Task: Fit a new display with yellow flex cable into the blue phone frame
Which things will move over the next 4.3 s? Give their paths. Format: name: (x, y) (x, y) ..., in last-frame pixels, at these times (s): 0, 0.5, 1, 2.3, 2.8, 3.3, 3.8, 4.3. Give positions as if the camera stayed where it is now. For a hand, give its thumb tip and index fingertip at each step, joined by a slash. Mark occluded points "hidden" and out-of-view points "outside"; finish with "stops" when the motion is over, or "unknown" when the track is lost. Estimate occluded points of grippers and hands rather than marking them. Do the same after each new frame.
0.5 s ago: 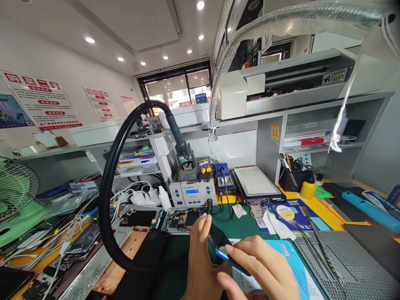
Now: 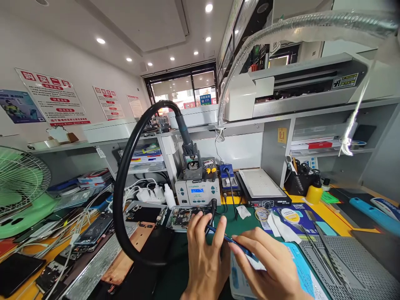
blue phone frame with display and flex cable: (230, 240) (234, 233) (228, 236) (247, 179) (263, 172) (261, 166) (247, 161) (242, 159)
left hand: (220, 238)/(223, 218) (221, 234)/(216, 219) (219, 238)/(228, 236) (245, 190)/(240, 171) (263, 162)/(253, 168) (260, 156)/(253, 174) (244, 155)/(241, 174) (236, 151)/(236, 173)
right hand: (237, 249)/(233, 244) (248, 214)/(247, 224) (238, 239)/(231, 235) (247, 165)/(246, 176) (270, 157)/(266, 174) (263, 153)/(266, 179) (261, 162)/(277, 189) (256, 158)/(265, 187)

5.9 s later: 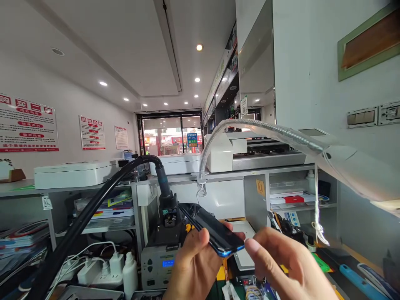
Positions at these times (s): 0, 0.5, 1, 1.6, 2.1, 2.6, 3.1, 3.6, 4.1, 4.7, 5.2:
blue phone frame with display and flex cable: (211, 228) (212, 230) (218, 229) (241, 256) (229, 248) (233, 241) (233, 241) (227, 228) (223, 229) (227, 228) (231, 232)
left hand: (207, 227)/(222, 226) (230, 240)/(229, 228) (247, 249)/(240, 241) (246, 248)/(244, 250) (232, 243)/(229, 243) (243, 266)/(232, 231) (237, 265)/(224, 228) unknown

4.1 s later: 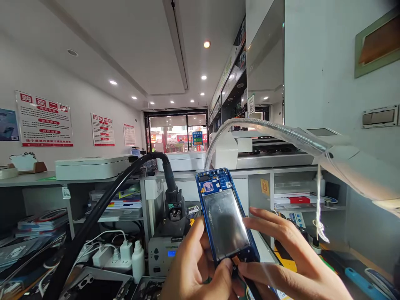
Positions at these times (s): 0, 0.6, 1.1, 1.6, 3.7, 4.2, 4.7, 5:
blue phone frame with display and flex cable: (225, 222) (229, 222) (233, 225) (230, 227) hidden hidden (228, 225) (237, 208)
right hand: (259, 266)/(240, 269) (263, 267)/(243, 270) (256, 263)/(243, 259) (252, 266)/(245, 255) unknown

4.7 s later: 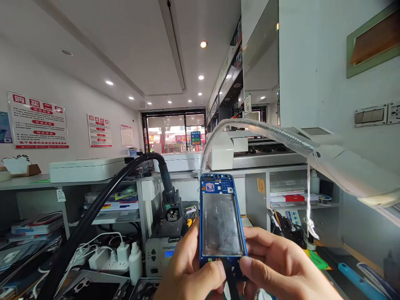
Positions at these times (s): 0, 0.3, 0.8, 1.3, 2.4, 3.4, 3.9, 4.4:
blue phone frame with display and flex cable: (221, 224) (231, 208) (230, 207) (229, 208) (229, 208) (229, 210) stops
left hand: (226, 255)/(218, 222) (224, 235)/(211, 224) (228, 235)/(230, 241) (227, 235)/(226, 247) (228, 233)/(226, 244) (228, 234)/(209, 232) (221, 248)/(216, 235) (221, 246)/(222, 256)
right hand: (238, 255)/(223, 245) (238, 234)/(229, 227) (238, 236)/(228, 224) (237, 237)/(226, 222) (237, 233)/(229, 224) (235, 235)/(230, 229) (238, 240)/(234, 237) (234, 240)/(229, 240)

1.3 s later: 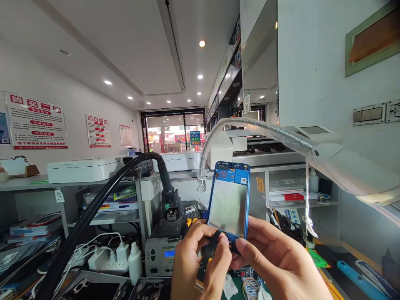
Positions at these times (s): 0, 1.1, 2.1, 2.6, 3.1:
left hand: (226, 234)/(225, 247) (227, 233)/(225, 243) (227, 234)/(208, 232) (220, 247)/(215, 234) (220, 245)/(221, 255)
right hand: (236, 236)/(224, 221) (236, 232)/(228, 223) (233, 234)/(229, 228) (237, 239)/(233, 236) (232, 240)/(228, 239)

